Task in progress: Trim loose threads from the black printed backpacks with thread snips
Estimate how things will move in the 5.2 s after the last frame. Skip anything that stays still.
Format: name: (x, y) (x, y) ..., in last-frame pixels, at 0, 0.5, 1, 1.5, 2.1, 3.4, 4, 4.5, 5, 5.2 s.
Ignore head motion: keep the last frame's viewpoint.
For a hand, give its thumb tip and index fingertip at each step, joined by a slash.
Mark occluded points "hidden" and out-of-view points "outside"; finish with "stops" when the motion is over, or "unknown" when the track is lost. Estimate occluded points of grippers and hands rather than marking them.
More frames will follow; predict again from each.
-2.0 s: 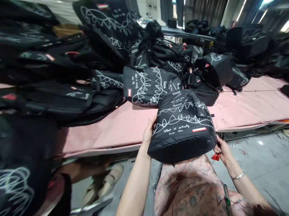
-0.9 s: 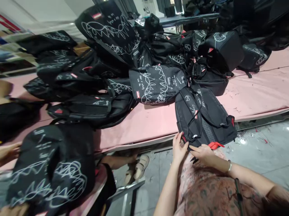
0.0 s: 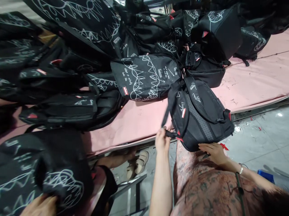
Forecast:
black backpack with white print: (200, 113) (201, 113) (196, 114) (199, 114) (201, 118) (201, 118) (201, 119) (198, 121) (185, 118) (185, 117)
black thread snips with red tie: (207, 156) (215, 153) (216, 151) (216, 153) (210, 158) (201, 154) hidden hidden (217, 137) (210, 128)
right hand: (206, 151)/(199, 150) (211, 152)/(206, 146) (213, 151)/(207, 144) (212, 152)/(210, 149) (209, 161)/(205, 154) (202, 157)/(203, 156) (233, 140)/(228, 138) unknown

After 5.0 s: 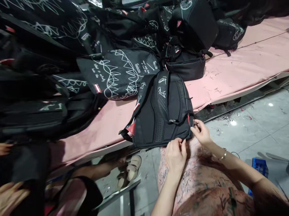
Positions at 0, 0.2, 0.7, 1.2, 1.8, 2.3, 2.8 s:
black backpack with white print: (162, 110) (161, 109) (168, 110) (171, 109) (171, 108) (170, 119) (170, 120)
black thread snips with red tie: (197, 125) (190, 117) (196, 117) (203, 119) (194, 141) (209, 142) (206, 127)
left hand: (184, 141)/(182, 142) (184, 142)/(183, 142) (138, 148)/(137, 152) (150, 145)/(146, 135) (154, 143)/(151, 136) (156, 156)/(159, 155) (179, 123)/(176, 127)
right hand: (191, 128)/(192, 121) (187, 120)/(189, 114) (194, 120)/(192, 116) (197, 120)/(198, 119) (192, 140)/(188, 135) (204, 141)/(200, 143) (205, 125)/(201, 124)

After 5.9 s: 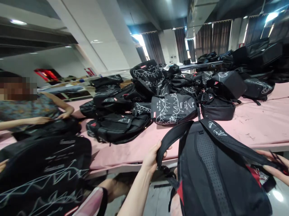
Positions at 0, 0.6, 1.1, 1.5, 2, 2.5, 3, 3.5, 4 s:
black backpack with white print: (216, 171) (216, 171) (217, 171) (214, 173) (211, 171) (210, 170) (210, 170) (207, 169) (203, 168)
black thread snips with red tie: (275, 160) (234, 166) (205, 148) (204, 152) (203, 157) (203, 157) (204, 155) (203, 153) (196, 148)
left hand: (163, 141)/(166, 146) (191, 179)/(194, 165) (199, 176)/(198, 168) (195, 164)/(194, 156) (195, 164)/(194, 156) (195, 164)/(194, 156) (195, 164)/(194, 155) (195, 164)/(194, 155) (187, 165)/(189, 156)
right hand: (264, 164)/(259, 150) (231, 169)/(227, 163) (197, 155)/(205, 156) unknown

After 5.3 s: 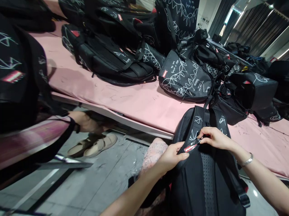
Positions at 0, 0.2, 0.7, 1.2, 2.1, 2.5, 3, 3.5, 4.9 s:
black backpack with white print: (206, 165) (206, 166) (206, 166) (206, 167) (206, 163) (205, 164) (206, 166) (208, 167) (218, 175)
black thread snips with red tie: (200, 140) (197, 142) (198, 139) (195, 142) (198, 135) (196, 138) (196, 144) (203, 140) (211, 152)
left hand: (191, 156)/(194, 148) (191, 156)/(195, 148) (191, 155)/(193, 146) (192, 156)/(194, 148) (184, 142)/(186, 147) (186, 142)/(183, 150) (191, 142)/(186, 150) (193, 143)/(188, 151) (203, 143)/(207, 147)
right hand: (198, 141)/(199, 140) (195, 144)/(196, 143) (196, 141)/(197, 141) (193, 144)/(195, 143) (201, 138)/(200, 135) (198, 141)/(196, 139) (200, 145)/(197, 142) (205, 144)/(202, 139) (219, 160)/(216, 155)

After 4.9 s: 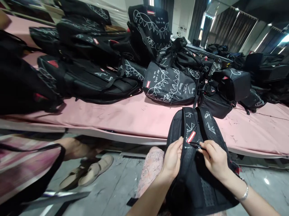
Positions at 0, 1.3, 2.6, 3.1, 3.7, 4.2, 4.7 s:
black backpack with white print: (201, 162) (202, 161) (205, 156) (201, 155) (206, 162) (205, 161) (203, 161)
black thread snips with red tie: (195, 145) (194, 145) (238, 128) (238, 129) (238, 129) (226, 129) (198, 127)
left hand: (185, 139)/(190, 141) (187, 140)/(192, 140) (174, 148)/(171, 138) (166, 141)/(165, 137) (162, 119)/(163, 119) (160, 127)/(162, 120) (158, 121)/(161, 118)
right hand: (202, 150)/(200, 147) (201, 149)/(199, 147) (232, 129)/(230, 132) unknown

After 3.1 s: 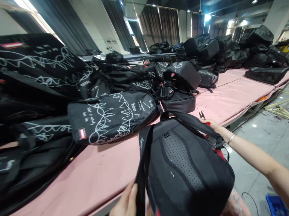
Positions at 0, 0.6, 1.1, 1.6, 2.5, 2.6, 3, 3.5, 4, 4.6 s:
black backpack with white print: (186, 165) (190, 174) (190, 171) (189, 171) (184, 171) (184, 173) (185, 169) (191, 181) (184, 191) (183, 191)
black thread snips with red tie: (202, 117) (203, 117) (195, 123) (170, 140) (169, 126) (170, 126) (177, 121) (173, 131) (210, 192) (202, 198)
left hand: (136, 189)/(136, 183) (110, 175)/(116, 169) (120, 180)/(119, 168) (116, 173)/(120, 164) (140, 147)/(141, 142) (154, 140)/(154, 136) (165, 146)/(166, 145) (177, 194)/(182, 196) (178, 207)/(184, 200) (178, 203)/(183, 201)

